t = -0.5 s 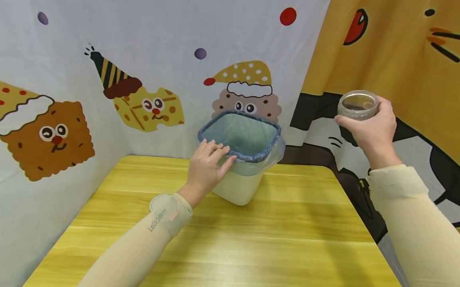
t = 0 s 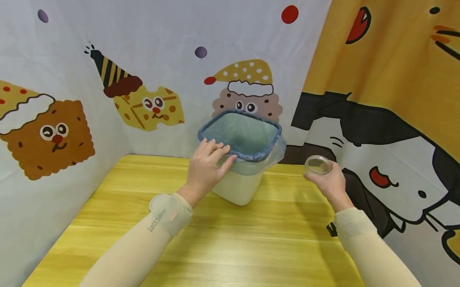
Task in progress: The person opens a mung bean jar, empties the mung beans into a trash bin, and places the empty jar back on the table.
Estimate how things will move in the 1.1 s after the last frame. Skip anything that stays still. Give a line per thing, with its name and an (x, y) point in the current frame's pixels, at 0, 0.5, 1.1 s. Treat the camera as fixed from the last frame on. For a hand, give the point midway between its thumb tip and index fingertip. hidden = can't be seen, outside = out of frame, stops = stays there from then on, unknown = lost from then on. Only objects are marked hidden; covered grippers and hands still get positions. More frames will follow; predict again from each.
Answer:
empty clear jar: (317, 168) (286, 195) (276, 204)
right hand: (317, 168) (286, 195) (277, 203)

